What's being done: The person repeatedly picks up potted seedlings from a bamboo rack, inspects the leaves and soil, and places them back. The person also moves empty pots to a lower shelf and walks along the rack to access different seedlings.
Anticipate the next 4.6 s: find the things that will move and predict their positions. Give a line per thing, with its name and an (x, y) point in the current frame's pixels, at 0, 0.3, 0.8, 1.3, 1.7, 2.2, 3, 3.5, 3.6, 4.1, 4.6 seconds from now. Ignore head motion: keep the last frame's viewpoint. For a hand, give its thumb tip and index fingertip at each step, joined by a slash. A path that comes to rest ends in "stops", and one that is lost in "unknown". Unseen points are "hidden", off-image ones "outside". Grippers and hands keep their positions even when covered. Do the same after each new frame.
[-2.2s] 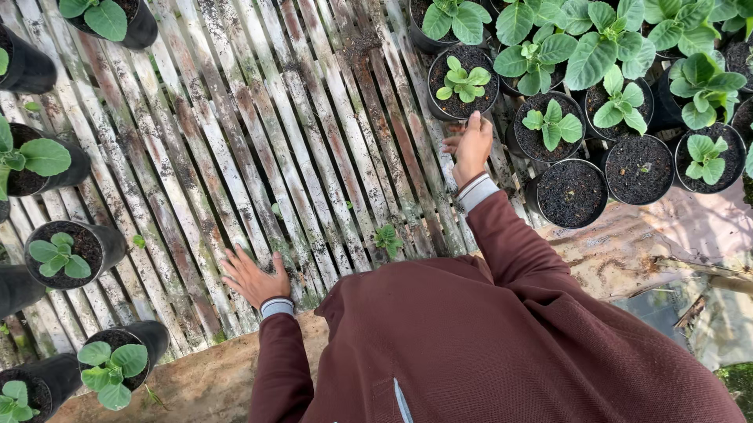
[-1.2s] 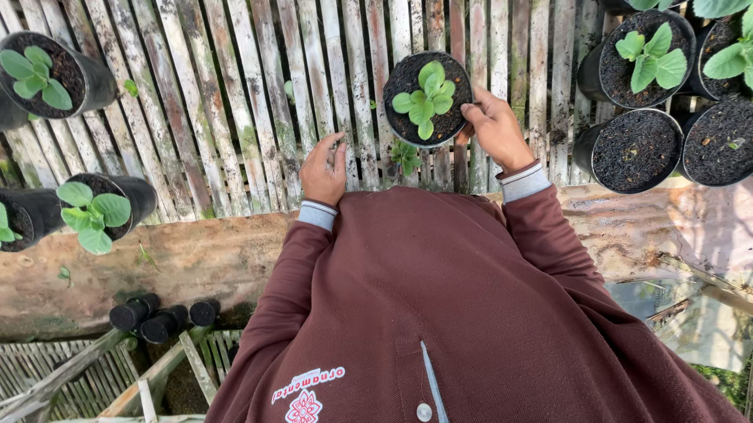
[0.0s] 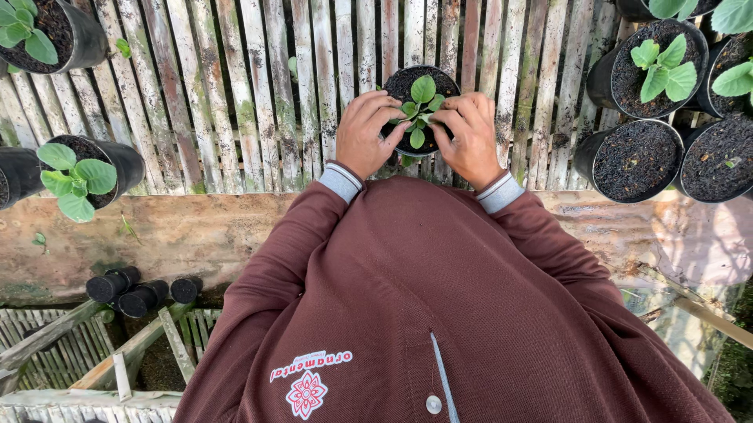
black pot with small seedling: (421, 109) (421, 108) (422, 108) (421, 107) (419, 110) (419, 110) (422, 104) (424, 119) (422, 126) (403, 108) (397, 108)
left hand: (406, 125)/(398, 116) (407, 129)/(398, 120) (408, 129)/(400, 120) (409, 131)/(401, 122) (392, 118)/(389, 99) (351, 122)/(376, 81) (419, 167)/(401, 83) (406, 209)/(396, 93) (406, 195)/(395, 99) (386, 126)/(382, 78) (343, 109)/(356, 63)
right hand: (432, 124)/(437, 117) (433, 132)/(433, 123) (417, 155)/(424, 112) (416, 155)/(422, 115) (430, 143)/(431, 128) outside (425, 164)/(445, 90) (433, 192)/(436, 107) (431, 186)/(440, 106) (420, 140)/(429, 83) (419, 87)/(412, 59)

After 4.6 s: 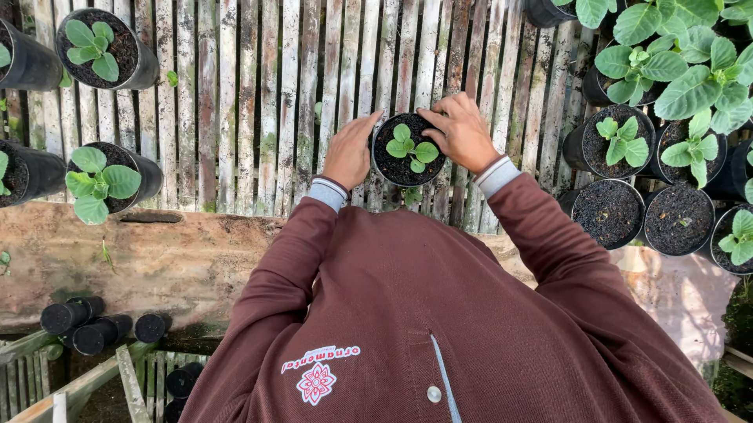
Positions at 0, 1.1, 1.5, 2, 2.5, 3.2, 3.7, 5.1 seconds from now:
left hand: (361, 147)/(377, 110) (362, 158)/(394, 135) (355, 162)/(390, 139) (362, 179)/(395, 161) (358, 147)/(392, 126) (370, 186)/(397, 160) (390, 194)/(390, 159) (356, 219)/(379, 222)
right hand: (427, 135)/(424, 112) (453, 141)/(412, 138) (465, 142)/(421, 138) (453, 188)/(421, 168) (461, 145)/(413, 132) (452, 189)/(419, 169) (461, 176)/(442, 143) (438, 178)/(437, 160)

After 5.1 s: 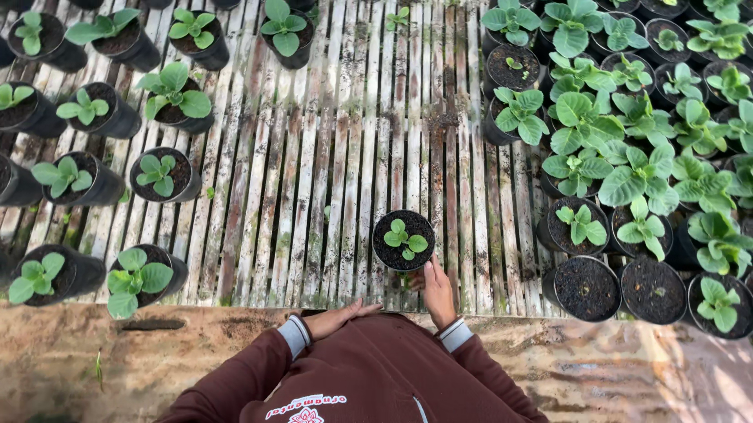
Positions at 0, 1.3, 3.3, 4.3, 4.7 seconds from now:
black pot with small seedling: (404, 241) outside outside hidden hidden
left hand: (361, 300)/(382, 305) (371, 326)/(395, 300) (368, 325)/(392, 304) (367, 317)/(388, 304) (359, 310)/(387, 304)
right hand: (431, 263)/(429, 248) outside outside (473, 361)/(472, 359) (608, 327)/(630, 329)

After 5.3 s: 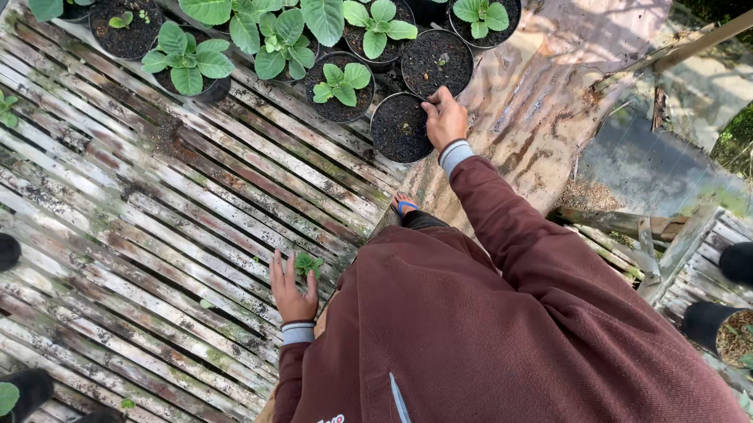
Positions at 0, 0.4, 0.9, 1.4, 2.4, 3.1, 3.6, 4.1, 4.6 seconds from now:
black pot of bare soil: (402, 127) (386, 219) (342, 291) (357, 327) (465, 422) outside outside outside outside
black pot of bare soil: (437, 63) (373, 148) (263, 268) (288, 331) outside outside outside outside outside
left hand: (311, 270)/(292, 252) (299, 293)/(284, 279) (303, 287)/(291, 279) (320, 342)/(317, 343) outside outside outside outside outside
right hand: (427, 101)/(434, 102) (392, 179)/(396, 176) (310, 267)/(307, 262) (246, 220)/(232, 215) (281, 297)/(284, 298) outside/(309, 417) outside outside outside

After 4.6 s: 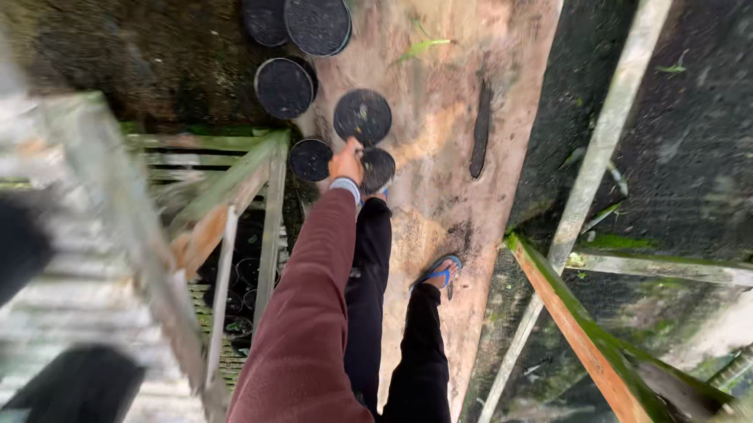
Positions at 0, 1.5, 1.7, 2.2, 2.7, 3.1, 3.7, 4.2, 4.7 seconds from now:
black pot of bare soil: (375, 170) hidden (355, 130) stops
black pot of bare soil: (362, 118) hidden hidden hidden (351, 79) stops
left hand: (360, 151)/(360, 145) (420, 358)/(392, 350) outside outside/(433, 400) outside/(477, 417) outside outside outside outside
right hand: (481, 385)/(475, 380) outside outside outside outside outside outside outside outside

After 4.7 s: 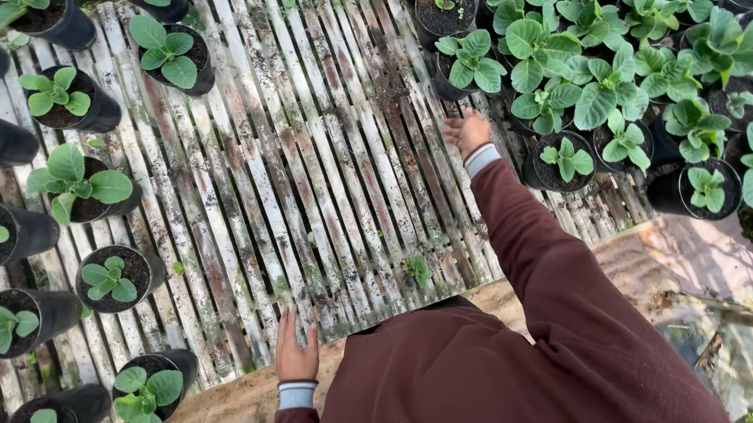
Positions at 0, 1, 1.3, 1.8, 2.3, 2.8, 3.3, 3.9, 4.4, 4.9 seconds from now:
black pot with large leafy seedling: (466, 69) (479, 226) (454, 253) (466, 271) (481, 285) (492, 289) (440, 229) (431, 228) (440, 225) (440, 225)
left hand: (313, 325)/(292, 305) (511, 283)/(449, 219) (492, 305)/(443, 249) (495, 301)/(427, 276) (483, 291)/(456, 322) (495, 295)/(465, 317) (465, 271)/(401, 262) (442, 269)/(396, 243) (442, 229)/(435, 226) (437, 226)/(430, 224)
right hand: (467, 104)/(459, 107) (504, 173)/(481, 174) (532, 253)/(485, 209) (513, 297)/(485, 228) (561, 283)/(509, 257) (598, 237)/(544, 256) (481, 276)/(453, 222) (466, 238)/(444, 200) (463, 228)/(460, 217) (448, 255)/(445, 231)

